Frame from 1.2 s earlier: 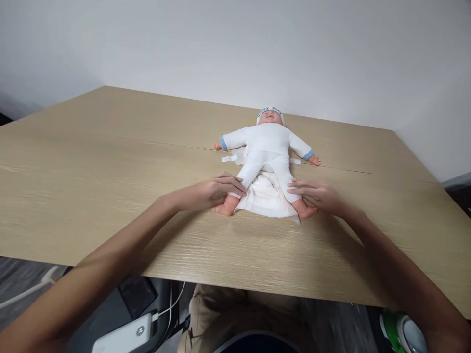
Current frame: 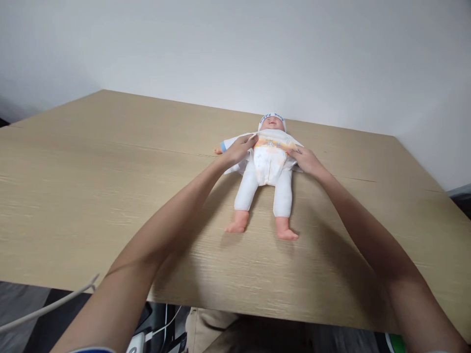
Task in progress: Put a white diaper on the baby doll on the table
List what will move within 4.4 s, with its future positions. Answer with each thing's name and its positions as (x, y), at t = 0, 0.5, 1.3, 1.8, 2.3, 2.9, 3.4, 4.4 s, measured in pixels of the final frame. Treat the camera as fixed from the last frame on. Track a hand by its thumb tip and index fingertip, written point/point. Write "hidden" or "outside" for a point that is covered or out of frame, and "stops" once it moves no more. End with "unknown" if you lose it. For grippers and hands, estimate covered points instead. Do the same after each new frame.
white diaper: (269, 162) (268, 179) (270, 193) (266, 198) (266, 200) (265, 201) (265, 200) (268, 197)
left hand: (263, 134)/(258, 148) (258, 150)/(254, 167) (291, 168)/(288, 169) (296, 187)/(292, 178) (294, 188)/(291, 177) (291, 189)/(292, 170) (290, 188)/(290, 171) (286, 179)/(288, 154)
right hand: (284, 148)/(284, 153) (285, 164)/(281, 167) (298, 188)/(301, 187) (294, 189)/(303, 188) (305, 191)/(311, 196) (289, 174)/(296, 183) unknown

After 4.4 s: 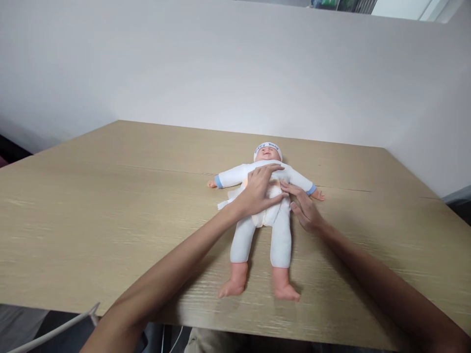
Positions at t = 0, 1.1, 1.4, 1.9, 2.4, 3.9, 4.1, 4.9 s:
left hand: (281, 193)/(282, 170) (235, 187)/(223, 202) (246, 177)/(235, 190) (251, 172)/(249, 186) (249, 181)/(246, 177) (259, 222)/(257, 222) (258, 220)/(250, 223) (253, 222)/(243, 214)
right hand: (291, 203)/(281, 189) (241, 195)/(251, 199) (243, 180)/(251, 191) (252, 180)/(264, 188) (261, 184)/(269, 182) (270, 232)/(268, 225) (270, 229)/(274, 220) (274, 223)/(279, 221)

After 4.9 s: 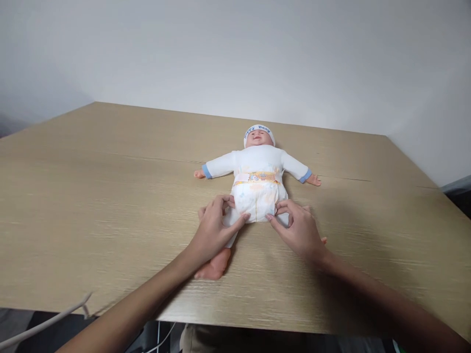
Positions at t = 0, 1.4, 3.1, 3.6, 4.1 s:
baby doll in white outfit: (258, 177) (258, 177) (296, 273) outside outside
white diaper: (258, 197) (258, 197) (326, 319) outside outside
left hand: (246, 213)/(235, 205) (251, 212)/(253, 209) (226, 326)/(218, 272) outside outside
right hand: (268, 214)/(274, 211) (266, 213)/(277, 222) (336, 239)/(327, 228) outside/(297, 351) outside/(299, 350)

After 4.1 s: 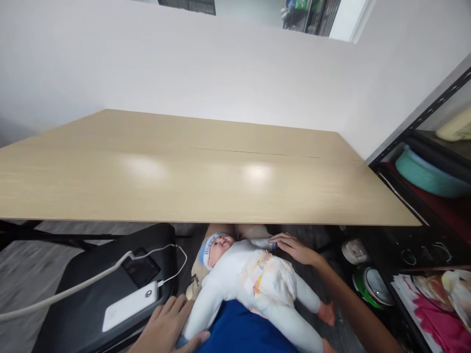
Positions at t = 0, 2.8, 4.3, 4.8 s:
baby doll in white outfit: (250, 277) (241, 275) (224, 285) (223, 285)
left hand: (206, 325)/(202, 303) (288, 280)/(287, 265) (274, 329)/(272, 298) (270, 331)/(273, 297)

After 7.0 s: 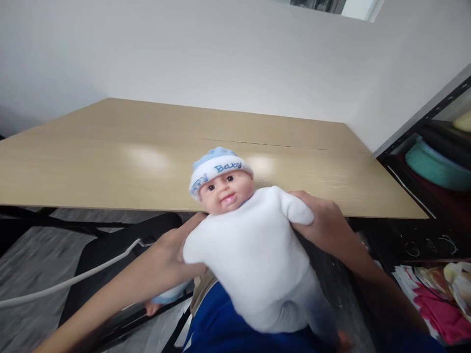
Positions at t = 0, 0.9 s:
baby doll in white outfit: (258, 263) (259, 196)
left hand: (206, 255)/(210, 223) (233, 188)/(220, 183)
right hand: (291, 212)/(284, 201) (287, 187)/(292, 183)

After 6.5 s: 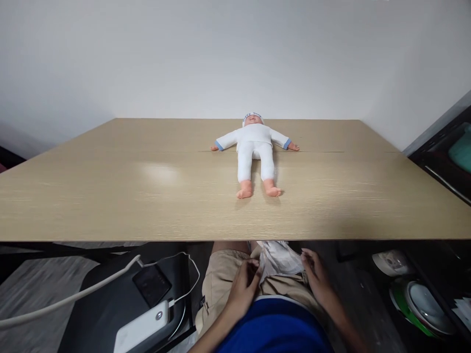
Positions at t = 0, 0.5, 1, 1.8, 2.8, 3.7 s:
baby doll in white outfit: (255, 144) (255, 144) (255, 144) (255, 144) (255, 144) (246, 132)
white diaper: (280, 260) (277, 276) (276, 310) (269, 248) (260, 232) (256, 223)
right hand: (302, 254)/(300, 254) (287, 273)/(288, 270) (330, 348)/(317, 313) (258, 230)/(254, 207) (244, 233)/(245, 210) (234, 200)/(235, 184)

